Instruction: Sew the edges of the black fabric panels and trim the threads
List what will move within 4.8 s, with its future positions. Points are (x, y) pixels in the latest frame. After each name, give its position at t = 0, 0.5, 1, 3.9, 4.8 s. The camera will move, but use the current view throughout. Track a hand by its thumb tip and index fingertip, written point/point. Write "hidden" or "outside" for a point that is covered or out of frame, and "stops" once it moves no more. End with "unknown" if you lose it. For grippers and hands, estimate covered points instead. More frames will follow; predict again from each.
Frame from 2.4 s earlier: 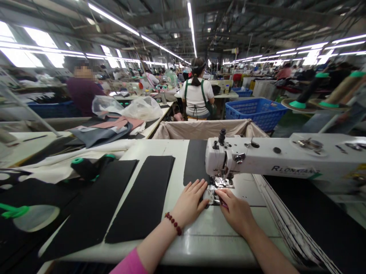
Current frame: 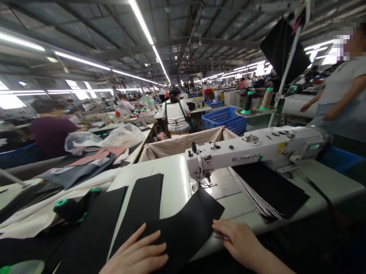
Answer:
black fabric panel: (180, 232) (191, 227) (191, 226) (91, 236) (91, 236)
black fabric panel: (269, 186) (269, 186) (269, 186) hidden (197, 234)
thread snips: (222, 237) (253, 247) (252, 237) hidden (207, 201)
right hand: (227, 240)/(211, 228) (246, 241)/(236, 237) (254, 242)/(255, 247) unknown

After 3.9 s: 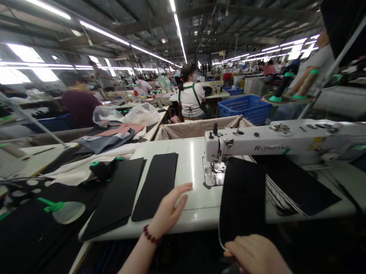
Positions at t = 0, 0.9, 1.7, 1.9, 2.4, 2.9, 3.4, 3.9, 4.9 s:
black fabric panel: hidden (205, 210) (207, 205) (207, 205) (206, 206) (205, 202) (203, 188) (201, 177) (197, 160)
left hand: (184, 198)/(190, 189) (206, 192)/(213, 181) (211, 190)/(213, 175) (211, 190)/(213, 175) (211, 189)/(213, 174) (209, 188)/(213, 177) (209, 187)/(213, 177) (208, 186)/(213, 177) (208, 184)/(211, 174)

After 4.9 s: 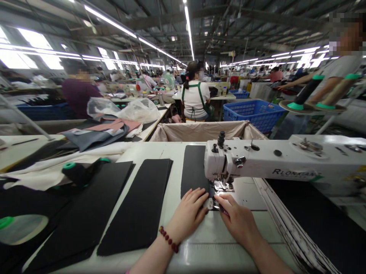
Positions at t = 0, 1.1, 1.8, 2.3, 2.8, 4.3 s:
black fabric panel: (195, 171) (193, 165) (194, 165) (192, 190) (182, 256) (200, 234)
thread snips: (221, 209) (220, 209) (221, 209) (225, 211) (229, 254) outside
left hand: (206, 209)/(211, 195) (211, 203)/(210, 186) (211, 204)/(210, 185) (217, 250)/(212, 210) outside outside/(246, 267)
right hand: (226, 210)/(215, 197) (226, 209)/(216, 197) (226, 210)/(217, 197) (227, 209)/(219, 197) (236, 256)/(218, 236) outside/(265, 254)

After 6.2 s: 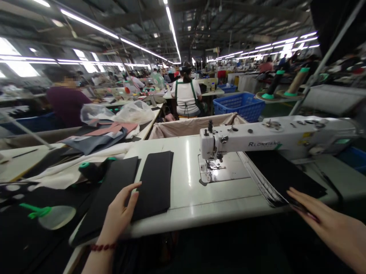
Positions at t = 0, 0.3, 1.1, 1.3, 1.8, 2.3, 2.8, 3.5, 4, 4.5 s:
black fabric panel: (283, 175) (266, 197) (206, 206) (202, 205) (204, 204) (204, 205) (204, 204) (203, 204) (203, 203) (201, 195)
thread snips: (302, 209) (265, 249) (218, 185) (213, 178) stops
left hand: (137, 193)/(140, 184) (190, 192)/(196, 184) (200, 203)/(204, 194) (200, 198)/(203, 183) (206, 181)/(206, 171) stops
right hand: (302, 211)/(292, 192) (271, 255)/(254, 234) (207, 174)/(202, 165) (216, 179)/(208, 170) stops

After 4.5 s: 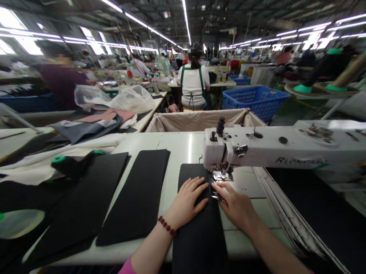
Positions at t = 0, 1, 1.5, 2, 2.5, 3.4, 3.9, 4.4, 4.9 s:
black fabric panel: (198, 215) (196, 179) (193, 168) (192, 159) (192, 155) (193, 156) (185, 189) (177, 244) (180, 232)
thread snips: (218, 198) (218, 198) (218, 197) (220, 198) (220, 198) (220, 197) (224, 197) (225, 243) outside
left hand: (207, 200)/(211, 185) (203, 196)/(210, 185) (203, 195)/(210, 185) (203, 194)/(208, 182) (205, 193)/(207, 177) (204, 193)/(204, 175) (217, 230)/(210, 195) unknown
right hand: (222, 198)/(213, 184) (223, 197)/(213, 184) (222, 198)/(213, 184) (224, 199)/(214, 185) (223, 198)/(213, 186) (225, 199)/(214, 184) (224, 196)/(219, 179) (231, 246)/(215, 231) outside

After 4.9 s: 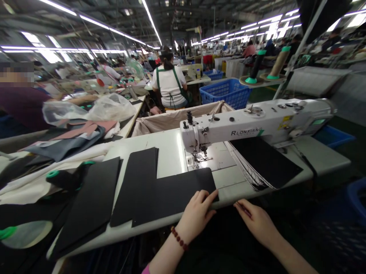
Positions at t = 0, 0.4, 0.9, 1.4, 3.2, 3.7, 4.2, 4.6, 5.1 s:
black fabric panel: (173, 196) (175, 195) (175, 196) (175, 197) (77, 193) (86, 203) stops
black fabric panel: (266, 160) (266, 160) (266, 160) (266, 160) (266, 160) (266, 160) (237, 183) (211, 204) (189, 204)
thread snips: (245, 211) (226, 205) (233, 205) (223, 201) (257, 194) (247, 217) (234, 250) (198, 242) (196, 170)
left hand: (212, 208)/(217, 193) (212, 199)/(216, 200) (217, 202)/(221, 202) (216, 201)/(217, 205) (2, 243)/(0, 229) (88, 215)/(89, 207) (118, 193)/(112, 182) (197, 205)/(198, 190) (178, 203)/(188, 186)
right hand: (237, 207)/(236, 209) (227, 206)/(228, 210) (233, 207)/(236, 212) (226, 203)/(227, 208) (253, 191)/(251, 184) unknown

